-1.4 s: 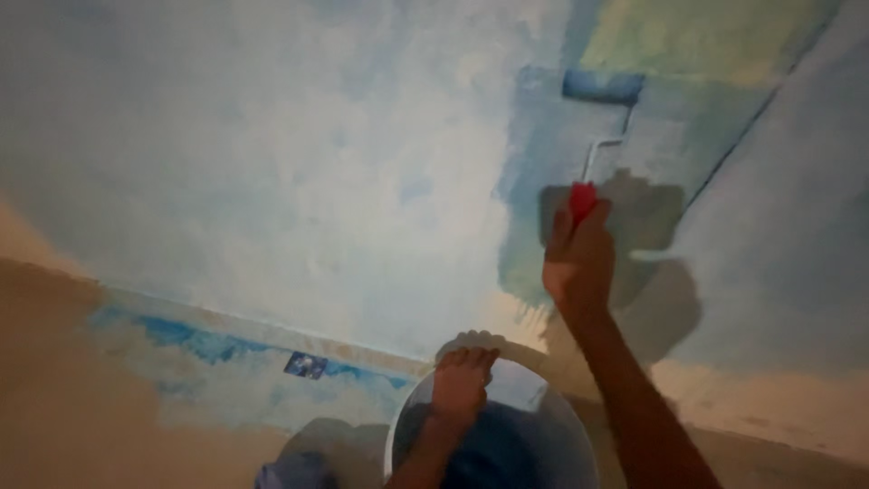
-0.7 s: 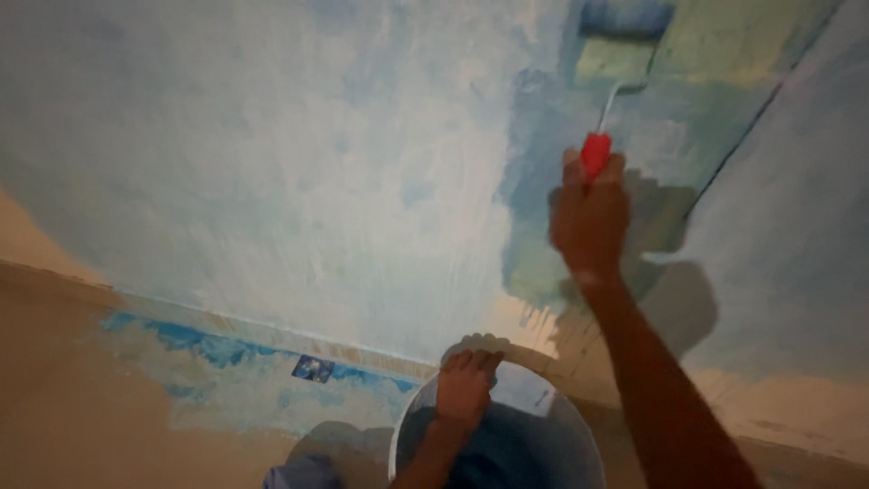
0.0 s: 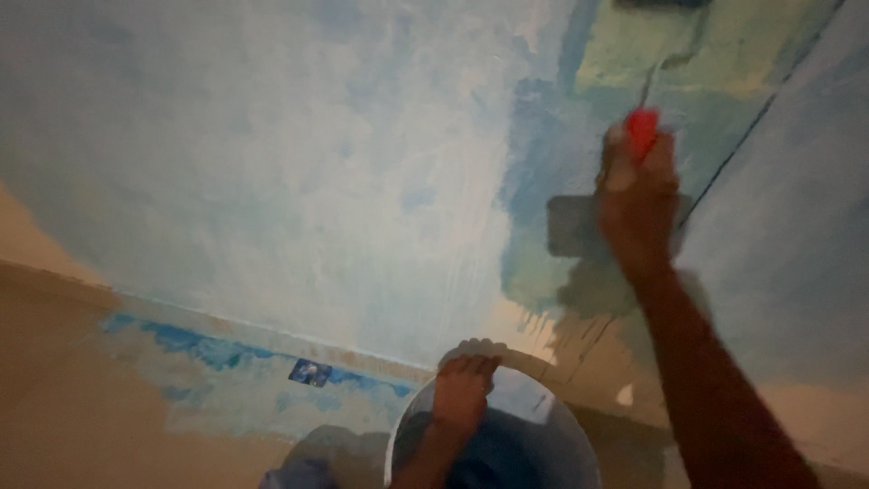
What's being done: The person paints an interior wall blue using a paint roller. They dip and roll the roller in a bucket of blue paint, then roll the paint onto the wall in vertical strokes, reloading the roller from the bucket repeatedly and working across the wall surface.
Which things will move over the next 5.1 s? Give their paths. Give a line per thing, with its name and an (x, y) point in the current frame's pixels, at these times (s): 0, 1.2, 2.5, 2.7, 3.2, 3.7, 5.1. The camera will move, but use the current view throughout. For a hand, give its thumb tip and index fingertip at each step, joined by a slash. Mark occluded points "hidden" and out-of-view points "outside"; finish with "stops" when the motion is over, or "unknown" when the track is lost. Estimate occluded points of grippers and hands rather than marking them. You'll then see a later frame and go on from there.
small paint roller with red handle: (652, 75) (717, 37) (646, 129) (628, 172) (690, 107) (684, 81) (626, 107)
left hand: (490, 378)/(500, 354) (479, 371)/(491, 349) (457, 375)/(470, 351) (457, 376)/(467, 351) (453, 371)/(466, 347) (451, 375)/(464, 350) (449, 376)/(460, 353)
right hand: (615, 131)/(630, 144) (662, 102)/(661, 114) (607, 180)/(618, 175) (595, 225)/(608, 222) (640, 160)/(653, 161) (640, 137)/(652, 137) (585, 166)/(609, 166)

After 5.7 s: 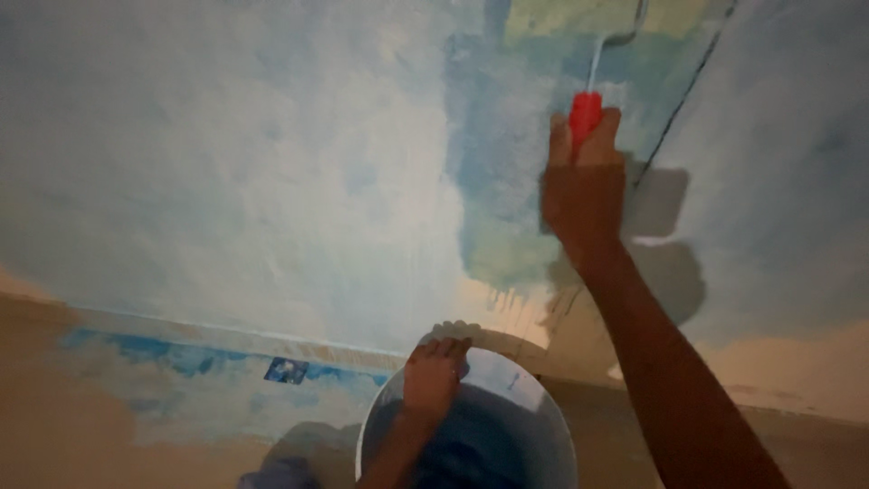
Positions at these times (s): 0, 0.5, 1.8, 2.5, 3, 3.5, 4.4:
small paint roller with red handle: (596, 57) (561, 67) (559, 95) (644, 9) (683, 5) (643, 101) (650, 48)
left hand: (456, 362)/(471, 335) (447, 365)/(457, 340) (483, 369)/(472, 341) (488, 370)/(478, 342) (488, 376)/(478, 347) (490, 382)/(480, 355) (490, 389)/(479, 360)
right hand: (562, 122)/(584, 126) (531, 133)/(562, 130) (538, 141)/(542, 152) (617, 83)/(612, 86) (664, 80)/(651, 85) (624, 155)/(617, 160) (619, 109)/(623, 118)

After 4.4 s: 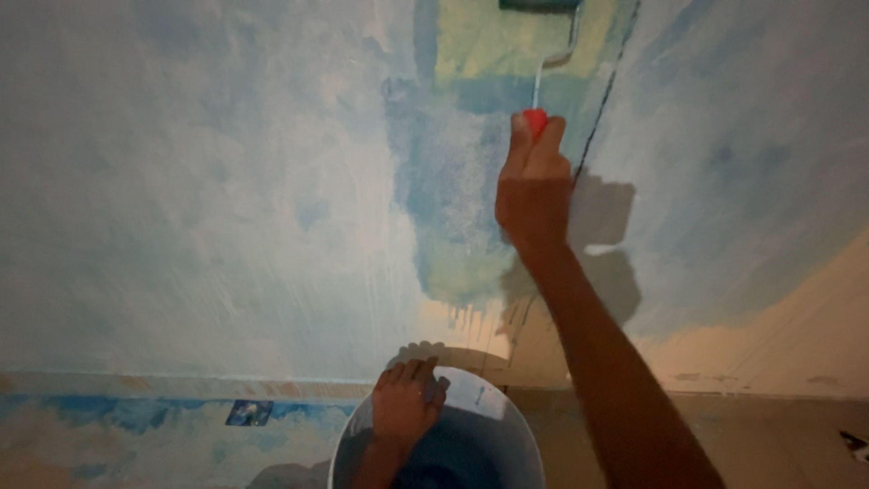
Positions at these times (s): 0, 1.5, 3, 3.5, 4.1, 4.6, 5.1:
small paint roller with red handle: (540, 73) (518, 127) (474, 159) (507, 133) (526, 158) (505, 275) (469, 289)
left hand: (443, 385)/(432, 359) (441, 384)/(432, 362) (432, 197)/(429, 210) (464, 172)/(460, 189) (461, 350)/(444, 330) (469, 396)/(450, 356) (467, 396)/(453, 357)
right hand: (521, 122)/(529, 130) (507, 174)/(511, 182) (447, 212)/(442, 239) (482, 185)/(468, 213) (524, 213)/(515, 217) (499, 305)/(499, 307) (458, 323)/(467, 320)

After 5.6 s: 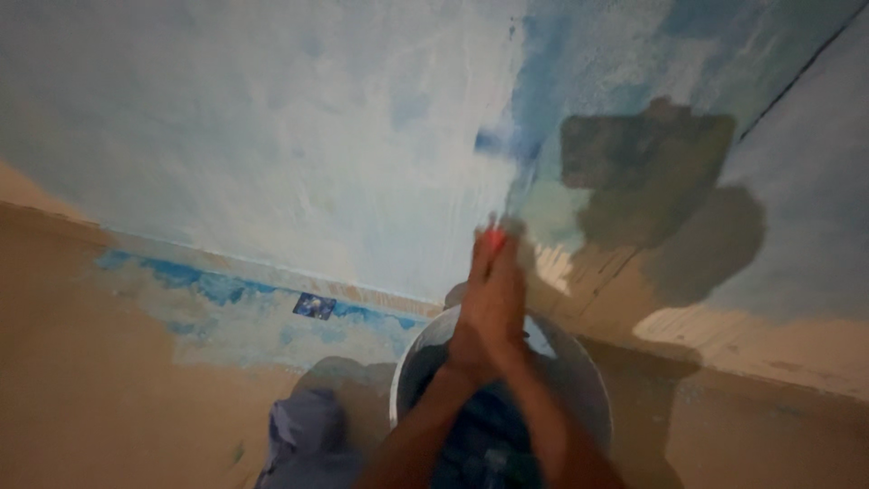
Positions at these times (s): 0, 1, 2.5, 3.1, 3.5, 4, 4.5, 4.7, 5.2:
small paint roller with red handle: (505, 198) (496, 103) (457, 233) (484, 235) (509, 161) (512, 164) (606, 386) (516, 434) (445, 406)
left hand: (521, 292)/(503, 281) (529, 331)/(528, 289) (517, 306)/(503, 292) (497, 289)/(478, 275) (522, 335)/(513, 295) (515, 322)/(513, 285) (515, 300)/(491, 290) (512, 301)/(488, 291) (511, 300)/(495, 285)
right hand: (484, 239)/(486, 241) (464, 158)/(466, 170) (433, 262)/(430, 273) (463, 254)/(470, 242) (484, 198)/(481, 207) (488, 200)/(487, 208) (638, 421)/(646, 418) (557, 458)/(564, 456) (437, 390)/(436, 390)

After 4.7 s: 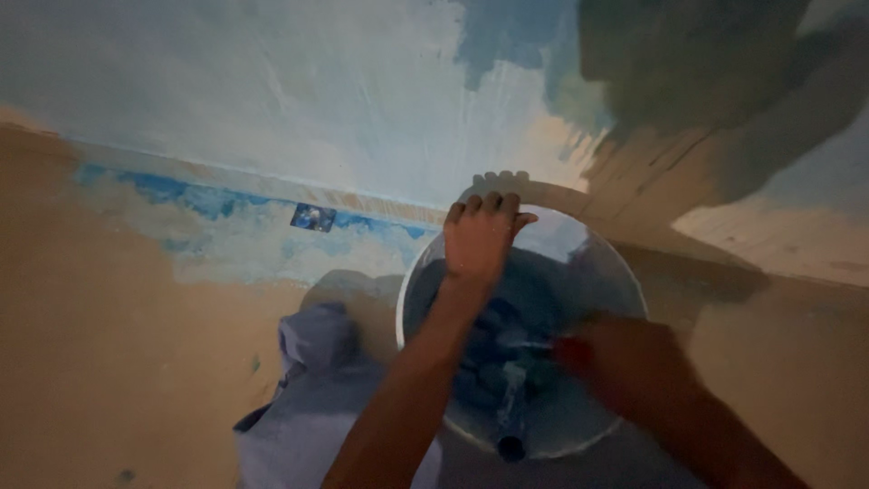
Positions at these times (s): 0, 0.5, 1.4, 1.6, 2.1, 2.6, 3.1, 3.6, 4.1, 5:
small paint roller with red handle: (532, 345) (461, 316) (576, 333) (645, 280) (539, 27) (519, 78) (535, 26) outside (494, 25) (489, 30)
left hand: (532, 216)/(507, 205) (531, 215)/(514, 199) (529, 210)/(516, 185) (528, 210)/(512, 185) (525, 210)/(508, 196) (505, 203)/(497, 189) (519, 205)/(503, 169) (513, 206)/(508, 187) (507, 191)/(489, 168) (467, 116)/(471, 122)
right hand: (572, 366)/(578, 364) (454, 303)/(452, 302) (659, 369)/(651, 352) (705, 322)/(710, 306) (563, 124)/(568, 110) (503, 162)/(482, 175) (515, 119)/(486, 114) (511, 87)/(492, 96) (484, 103)/(459, 129) (496, 120)/(476, 127)

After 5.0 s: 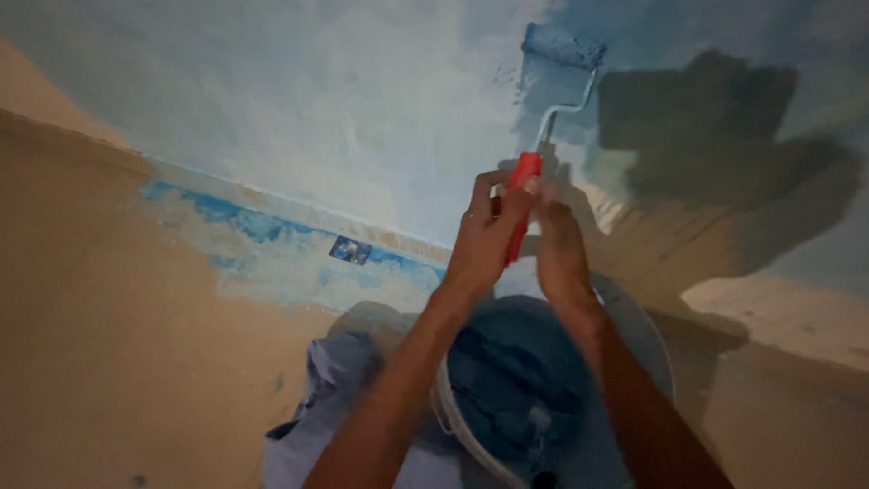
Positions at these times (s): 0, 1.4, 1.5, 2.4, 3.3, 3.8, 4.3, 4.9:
small paint roller with red handle: (546, 125) (568, 86) (566, 89) (550, 150) (561, 9) (550, 47) (532, 113) (557, 93)
left hand: (525, 191)/(524, 194) (542, 160)/(510, 145) (543, 164)/(509, 151) (524, 204)/(494, 195) (573, 68)/(548, 64) (548, 120)/(518, 124) (529, 172)/(513, 175) (557, 156)/(535, 171)
right hand: (545, 195)/(523, 197) (532, 239)/(546, 268) (531, 239)/(546, 255) (525, 235)/(543, 258) (523, 234)/(538, 264) (527, 237)/(543, 266) (526, 235)/(540, 259) (526, 237)/(549, 267)

